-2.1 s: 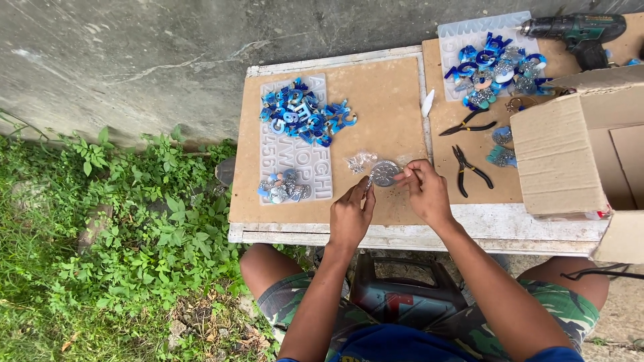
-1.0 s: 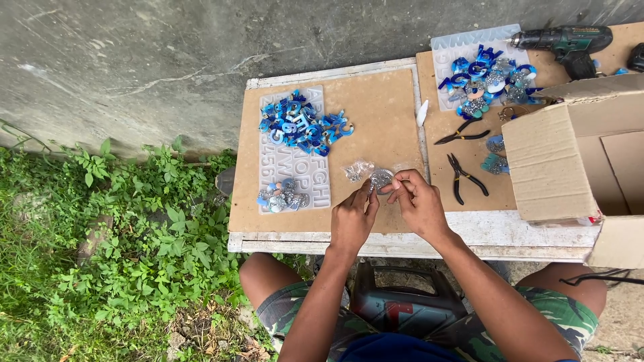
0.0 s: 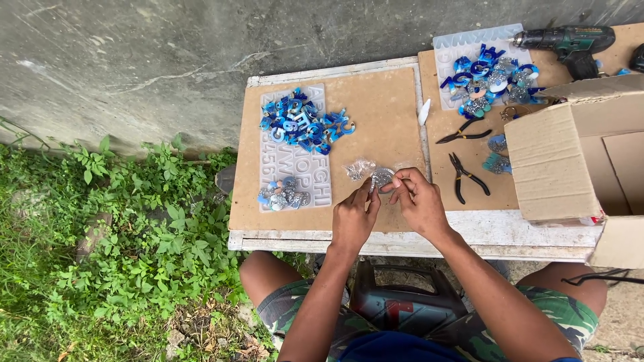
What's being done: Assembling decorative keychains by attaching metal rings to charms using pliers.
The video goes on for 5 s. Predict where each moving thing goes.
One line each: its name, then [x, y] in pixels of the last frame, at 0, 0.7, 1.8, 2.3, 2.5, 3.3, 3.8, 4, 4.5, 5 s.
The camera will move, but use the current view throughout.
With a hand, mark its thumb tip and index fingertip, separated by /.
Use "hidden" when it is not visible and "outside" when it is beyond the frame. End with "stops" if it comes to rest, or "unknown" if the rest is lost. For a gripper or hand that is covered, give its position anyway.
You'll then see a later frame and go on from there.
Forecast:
peach and silver glitter letter charm: [371, 186] [368, 185] [370, 184] [369, 188] [372, 187] [458, 128] [489, 89] [476, 90] stops
black and yellow pliers: [463, 174] [463, 174] [463, 174] [463, 174] [463, 174] [463, 174] [463, 174] [463, 174] [459, 163] [450, 179]
thin bent wire tool: [387, 189] hidden hidden [389, 202] [400, 206] stops
left hand: [372, 190]/[371, 179] [361, 189]/[366, 194] [362, 185]/[369, 189] [367, 193]/[365, 190] [371, 191]/[368, 187] [382, 200]/[377, 187] [376, 225]/[366, 207] stops
right hand: [396, 181]/[393, 180] [400, 190]/[399, 189] [400, 179]/[397, 180] [398, 203]/[396, 201] [395, 199]/[397, 185] [464, 130]/[462, 128] [482, 91]/[485, 90] [481, 97]/[498, 85] [461, 167]/[468, 167] [457, 202]/[453, 177]

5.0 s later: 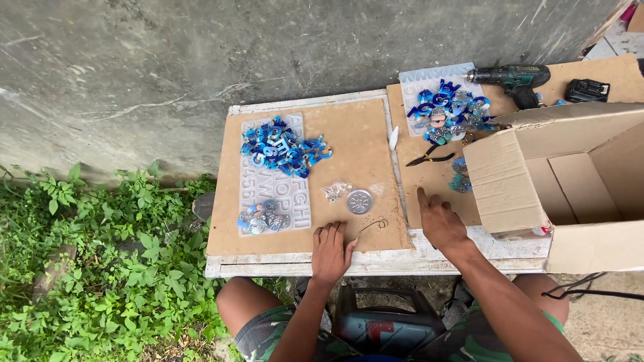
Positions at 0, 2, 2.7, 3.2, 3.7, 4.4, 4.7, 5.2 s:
light blue and silver glitter letter charm: hidden hidden hidden hidden [261, 202] [320, 182] [369, 196] [374, 204]
left hand: [356, 240]/[345, 223] [352, 233]/[341, 217] [362, 195]/[349, 173] [358, 194]/[345, 172] [368, 198]/[349, 172] [349, 201]/[336, 181] [340, 196]/[336, 181] [372, 208]/[371, 194]

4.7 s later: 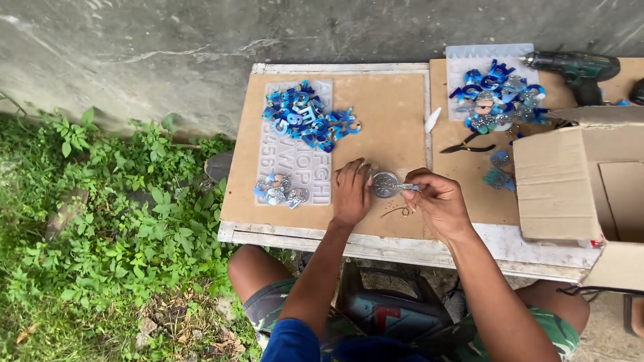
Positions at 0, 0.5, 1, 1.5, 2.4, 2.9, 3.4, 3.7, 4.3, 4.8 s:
light blue and silver glitter letter charm: [408, 187] [414, 197] [414, 199] [411, 201] [366, 191] stops
black and yellow needle-nose pliers: [465, 146] [465, 146] [465, 146] [465, 146] [464, 144] [456, 147] [463, 175] [463, 177] [469, 184] [469, 184]
teal and silver glitter butterfly charm: [482, 123] [482, 123] [482, 123] [482, 123] [482, 123] [487, 147] stops
left hand: [371, 179]/[368, 164] [414, 202]/[417, 187] [407, 199]/[415, 193] [409, 199]/[416, 194] [359, 185]/[365, 178] [361, 182]/[362, 181] [359, 183]/[364, 181] [354, 184]/[361, 178] [358, 188]/[364, 188] [360, 186]/[365, 187]
right hand: [404, 194]/[406, 186] [412, 202]/[414, 191] [411, 218]/[414, 193] [419, 199]/[413, 190] [474, 155]/[477, 140] [465, 168]/[466, 146] [471, 194]/[469, 178] [447, 186]/[446, 178] [372, 172]/[365, 168] [367, 167]/[360, 167]

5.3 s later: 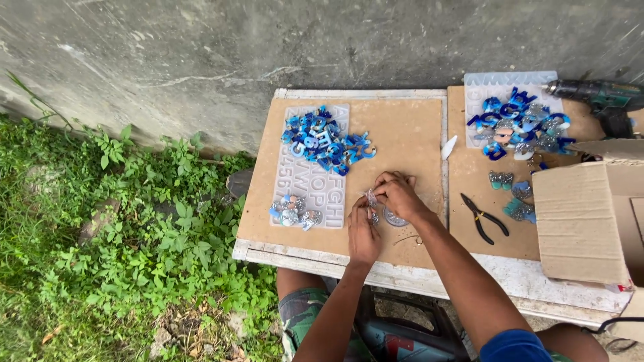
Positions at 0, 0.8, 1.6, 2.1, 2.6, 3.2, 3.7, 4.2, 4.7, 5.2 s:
light blue and silver glitter letter charm: [372, 216] [373, 214] [373, 214] [372, 214] [381, 219] [380, 218] [382, 220] [379, 217] [377, 218] [390, 214]
left hand: [368, 217]/[374, 213] [368, 219]/[374, 213] [369, 218]/[374, 214] [368, 221]/[373, 214] [375, 223]/[380, 222] [373, 221]/[378, 219] [375, 222]/[380, 220] [373, 220]/[378, 219] [371, 213]/[376, 213] [377, 202]/[392, 208]
right hand: [375, 199]/[372, 198] [379, 198]/[376, 194] [400, 169]/[398, 165] [433, 175]/[431, 174] [408, 215]/[406, 213] [406, 219]/[405, 218] [407, 219]/[407, 220] [404, 221]/[405, 221] [403, 213]/[404, 211] [405, 216]/[400, 216]

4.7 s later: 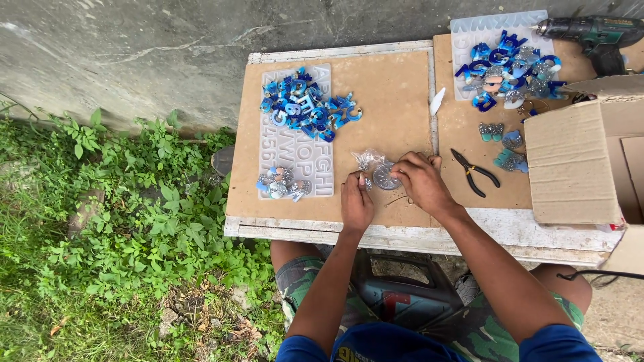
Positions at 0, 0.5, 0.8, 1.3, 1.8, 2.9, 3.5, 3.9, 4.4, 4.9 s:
light blue and silver glitter letter charm: [366, 183] [378, 178] [385, 175] [386, 176] [388, 177] [391, 185] [374, 161] [387, 168] [385, 167] [391, 159]
black and yellow needle-nose pliers: [471, 170] [471, 170] [471, 170] [471, 170] [471, 170] [471, 170] [462, 159] [467, 166] [475, 168] [464, 159]
left hand: [360, 179]/[365, 178] [364, 166]/[380, 171] [372, 164]/[387, 171] [371, 165]/[387, 170] [374, 166]/[386, 169] [381, 178]/[388, 177] [363, 156]/[376, 152] [383, 168]/[391, 152] [387, 170]/[389, 153] [386, 159]/[391, 150]
right hand: [393, 176]/[393, 174] [394, 177]/[389, 179] [398, 177]/[394, 179] [395, 175]/[391, 177] [398, 171]/[395, 174] [392, 175]/[390, 181] [438, 174]/[452, 165] [454, 179]/[480, 175] [462, 176]/[485, 184] [458, 167]/[441, 173]

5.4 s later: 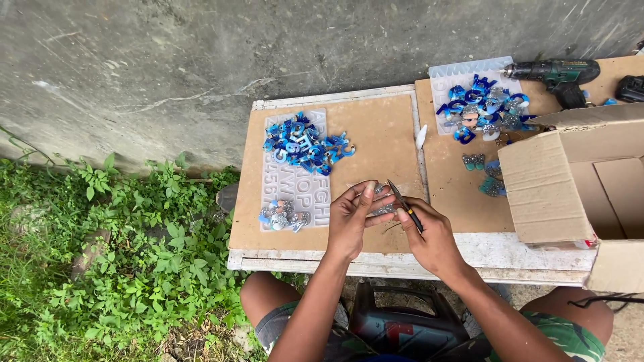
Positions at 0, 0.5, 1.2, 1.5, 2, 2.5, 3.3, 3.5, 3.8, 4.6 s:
light blue and silver glitter letter charm: [377, 188] [377, 187] [376, 190] [378, 183] [383, 186] [380, 186] [382, 184] [383, 183] [382, 184] [391, 181]
black and yellow needle-nose pliers: [404, 203] [399, 202] [403, 205] [404, 201] [406, 201] [407, 203] [408, 201] [410, 201] [408, 200] [416, 199]
left hand: [372, 186]/[378, 182] [371, 185]/[378, 183] [386, 194]/[379, 174] [376, 185]/[375, 168] [389, 193]/[387, 179] [389, 195]/[377, 169] [384, 184]/[378, 171] [390, 184]/[380, 164] [362, 166]/[385, 180] [385, 172]/[385, 171]
right hand: [401, 208]/[395, 216] [398, 208]/[397, 219] [400, 209]/[402, 228] [401, 205]/[402, 225] [404, 207]/[404, 227] [403, 208]/[404, 230] [404, 206]/[405, 227] [405, 206]/[406, 226] [405, 206]/[405, 224] [412, 202]/[411, 221]

